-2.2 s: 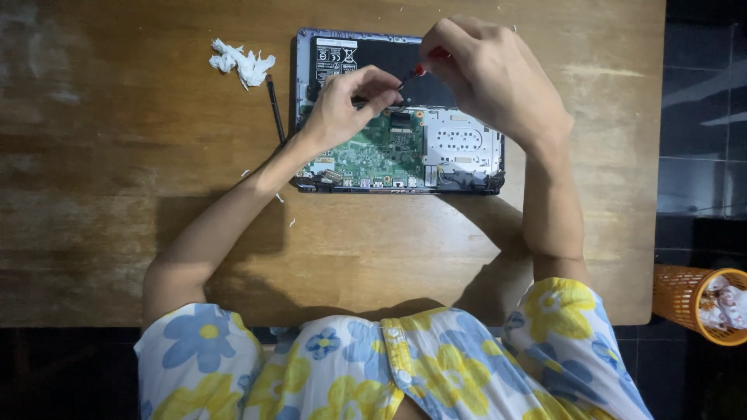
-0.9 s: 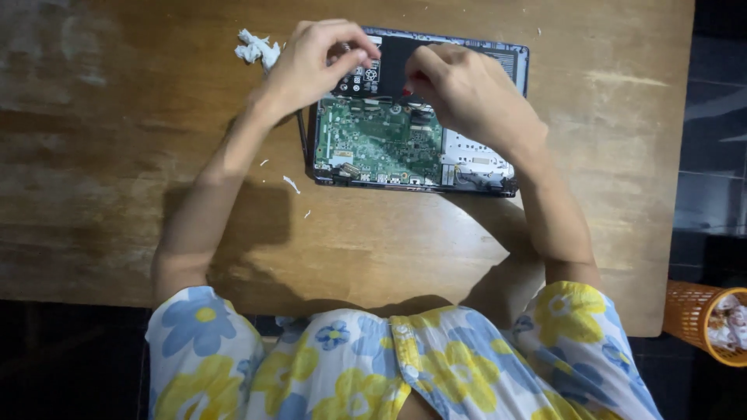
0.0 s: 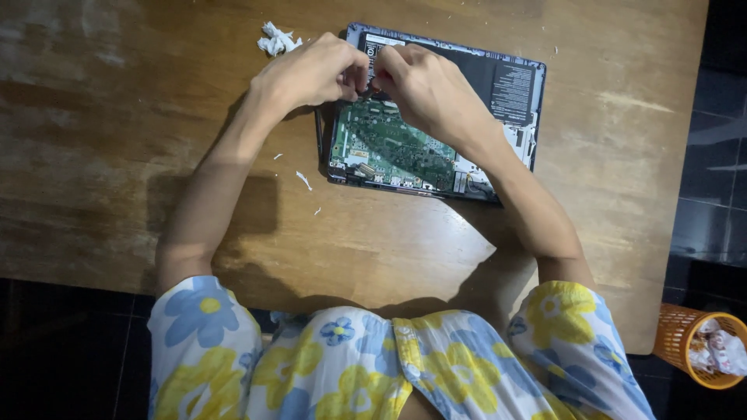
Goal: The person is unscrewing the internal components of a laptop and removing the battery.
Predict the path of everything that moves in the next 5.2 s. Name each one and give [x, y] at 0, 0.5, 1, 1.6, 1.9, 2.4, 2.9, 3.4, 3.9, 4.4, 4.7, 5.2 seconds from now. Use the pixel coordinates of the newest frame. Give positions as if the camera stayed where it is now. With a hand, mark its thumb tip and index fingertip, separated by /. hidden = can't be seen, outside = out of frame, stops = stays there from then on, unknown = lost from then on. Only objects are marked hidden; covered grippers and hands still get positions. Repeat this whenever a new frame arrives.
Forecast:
red-handled screwdriver: [375, 89] [371, 78] [371, 72] [370, 73] [371, 74] [363, 79] [365, 78] [368, 78] [371, 77] [365, 73] [368, 81] [376, 77]
left hand: [350, 94]/[356, 94] [351, 95]/[358, 92] [355, 97]/[354, 98] [362, 96]/[352, 87] [362, 96]/[355, 86] [374, 112]/[358, 87] [379, 87]/[386, 83] [376, 90]/[375, 80] [371, 86]/[372, 70] [370, 86]/[378, 89] [380, 90]/[373, 91] [367, 83]/[371, 78]
right hand: [385, 76]/[395, 79] [367, 55]/[396, 61] [376, 42]/[388, 45] [373, 41]/[389, 50] [367, 47]/[384, 51] [376, 70]/[369, 72] [380, 66]/[384, 61] [363, 69]/[395, 61] [383, 62]/[387, 65] [384, 76]/[382, 77] [363, 72]/[385, 75] [381, 67]/[378, 71]

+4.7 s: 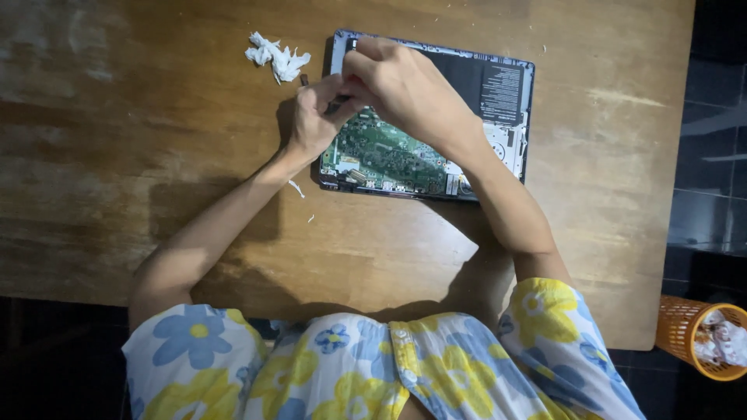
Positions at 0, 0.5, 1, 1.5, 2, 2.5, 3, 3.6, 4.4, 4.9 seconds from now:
red-handled screwdriver: [353, 89] [361, 84] [364, 78] [378, 66] [379, 64] [375, 77] [465, 134] [468, 146] [438, 173] [437, 171]
left hand: [366, 97]/[359, 98] [353, 91]/[356, 85] [361, 94]/[360, 78] [350, 86]/[354, 72] [351, 82]/[348, 61] [359, 89]/[344, 51] [384, 115]/[392, 104] [402, 192]/[418, 184] [394, 189]/[405, 182] [392, 189]/[408, 180]
right hand: [347, 81]/[368, 83] [365, 75]/[362, 79] [363, 89]/[370, 75] [389, 50]/[387, 55] [392, 44]/[392, 51] [382, 62]/[389, 61] [465, 131]/[475, 125] [468, 141]/[481, 139] [439, 171]/[443, 167] [437, 173]/[442, 169]

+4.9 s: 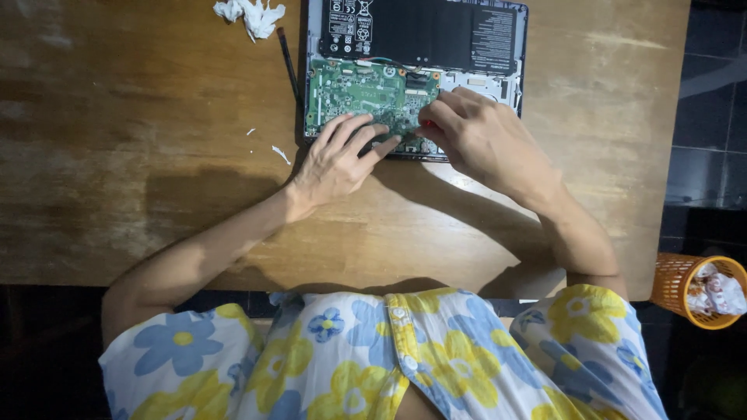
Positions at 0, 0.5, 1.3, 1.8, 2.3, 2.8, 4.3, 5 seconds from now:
red-handled screwdriver: [424, 126] [423, 125] [410, 126] [408, 124] [411, 118] [412, 123] stops
left hand: [378, 151]/[394, 140] [377, 152]/[394, 140] [421, 142]/[421, 123] [426, 145]/[428, 122] [420, 135]/[419, 116] [421, 138]/[426, 125] [420, 137]/[421, 125] [419, 139]/[420, 118]
right hand: [424, 128]/[428, 123] [421, 128]/[428, 123] [412, 130]/[423, 111] [415, 119]/[407, 99] [425, 119]/[418, 104] [424, 129]/[408, 109] [438, 124]/[417, 120] [439, 113]/[406, 103]

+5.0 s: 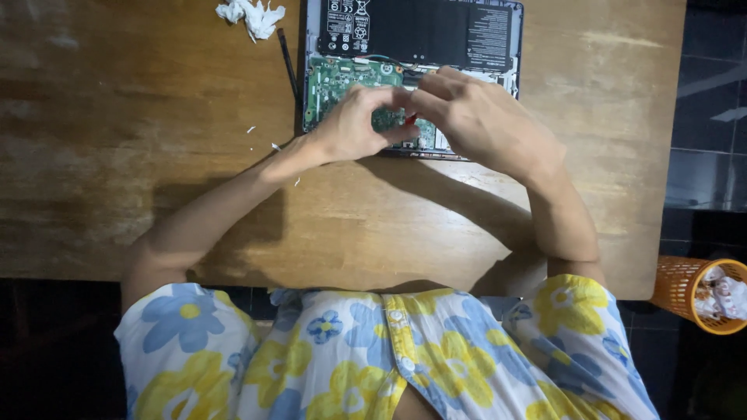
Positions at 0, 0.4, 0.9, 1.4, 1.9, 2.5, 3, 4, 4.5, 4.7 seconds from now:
red-handled screwdriver: [412, 119] [415, 117] [416, 117] [416, 114] [413, 120] [430, 108] [441, 95] [471, 126] [473, 132] [474, 132]
left hand: [418, 133]/[418, 113] [412, 129]/[420, 118] [418, 133]/[417, 117] [417, 136]/[413, 119] [418, 135]/[412, 124] [415, 123]/[426, 79] [413, 122]/[415, 108] [426, 134]/[444, 115] [465, 144]/[477, 137] [464, 144]/[477, 133]
right hand: [437, 106]/[404, 96] [445, 108]/[418, 108] [416, 120]/[420, 103] [417, 119]/[425, 105] [414, 116]/[419, 116] [418, 114]/[425, 96] [450, 88]/[459, 78] [476, 116]/[495, 119] [471, 122]/[499, 130] [474, 122]/[495, 130]

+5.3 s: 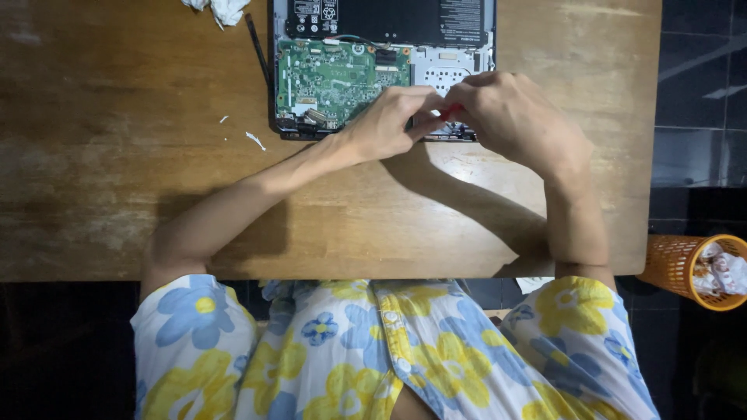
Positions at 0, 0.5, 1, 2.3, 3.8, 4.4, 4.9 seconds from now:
left hand: [439, 124]/[453, 116] [449, 126]/[452, 113] [439, 121]/[457, 89] [440, 117]/[445, 106] stops
right hand: [454, 107]/[463, 111] [445, 109]/[459, 108] [467, 103]/[444, 95] [458, 101]/[431, 93] [444, 115]/[431, 87] [463, 102]/[458, 94] [460, 97]/[471, 91]

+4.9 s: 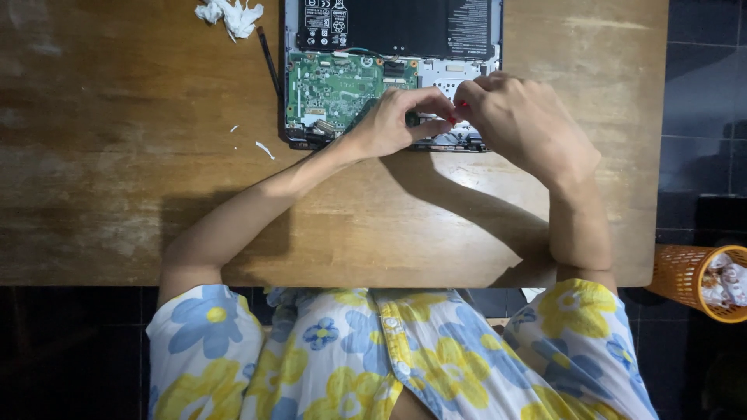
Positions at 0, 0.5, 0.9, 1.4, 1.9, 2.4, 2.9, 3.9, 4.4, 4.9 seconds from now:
red-handled screwdriver: [455, 115] [459, 111] [476, 90] [477, 86] [448, 91] [460, 71] [438, 69] [336, 116] [326, 122] [318, 119]
left hand: [450, 131]/[456, 117] [443, 114]/[459, 100] [447, 114]/[455, 105] [434, 88]/[441, 76] [385, 75]/[401, 59] [324, 139]/[311, 133] [317, 145]/[311, 150] [317, 151]/[316, 157] [316, 158]/[319, 157] [320, 120]/[324, 65]
right hand: [465, 109]/[477, 103] [483, 101]/[487, 101] [492, 81]/[498, 79] [487, 70]/[499, 71] [458, 77]/[469, 81] [470, 61]/[478, 64] [447, 63]/[449, 60] [342, 112]/[341, 112] [351, 128]/[336, 126] [345, 99]/[323, 114]

